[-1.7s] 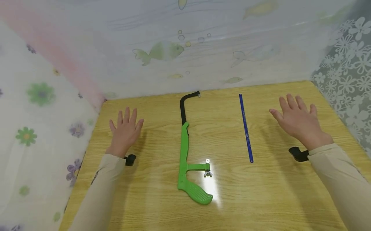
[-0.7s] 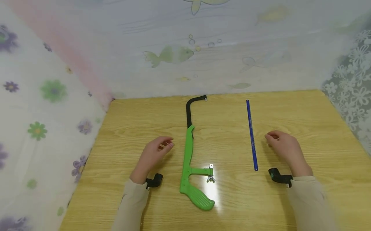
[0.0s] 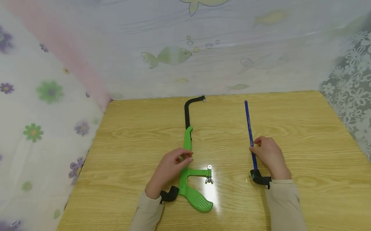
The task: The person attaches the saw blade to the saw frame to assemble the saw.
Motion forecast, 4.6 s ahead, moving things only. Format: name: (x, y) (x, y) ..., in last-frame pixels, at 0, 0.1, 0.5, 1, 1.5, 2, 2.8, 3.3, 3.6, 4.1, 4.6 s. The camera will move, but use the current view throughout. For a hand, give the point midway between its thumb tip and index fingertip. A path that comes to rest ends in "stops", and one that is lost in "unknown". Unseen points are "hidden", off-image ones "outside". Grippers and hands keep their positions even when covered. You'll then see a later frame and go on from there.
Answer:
blue hacksaw blade: (250, 134) (251, 134) (246, 131) (246, 130) (245, 129) (244, 130) (244, 132) (240, 133) (237, 131) (230, 129) (230, 128)
left hand: (190, 157) (191, 157) (195, 162) (199, 166) (199, 169) (201, 171) stops
right hand: (251, 146) (252, 145) (256, 144) (258, 145) (260, 144) (260, 145) (255, 146) (243, 144) (239, 144) (230, 141) (229, 138)

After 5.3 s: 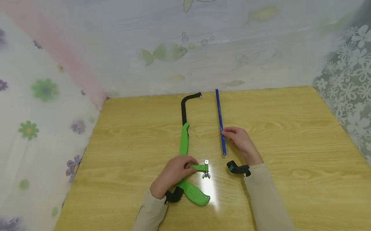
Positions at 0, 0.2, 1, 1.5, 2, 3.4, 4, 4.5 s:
blue hacksaw blade: (220, 121) (217, 122) (212, 124) (210, 126) (209, 126) (206, 128) stops
right hand: (220, 132) (217, 132) (212, 133) (211, 135) (210, 135) (206, 138) stops

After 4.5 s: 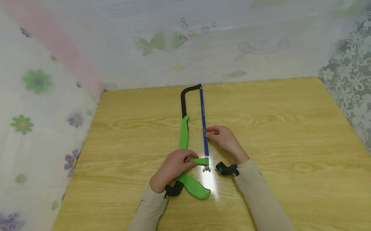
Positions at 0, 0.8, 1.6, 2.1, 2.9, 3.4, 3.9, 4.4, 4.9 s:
right hand: (204, 132) (207, 133) (209, 153) (208, 167) (208, 172) stops

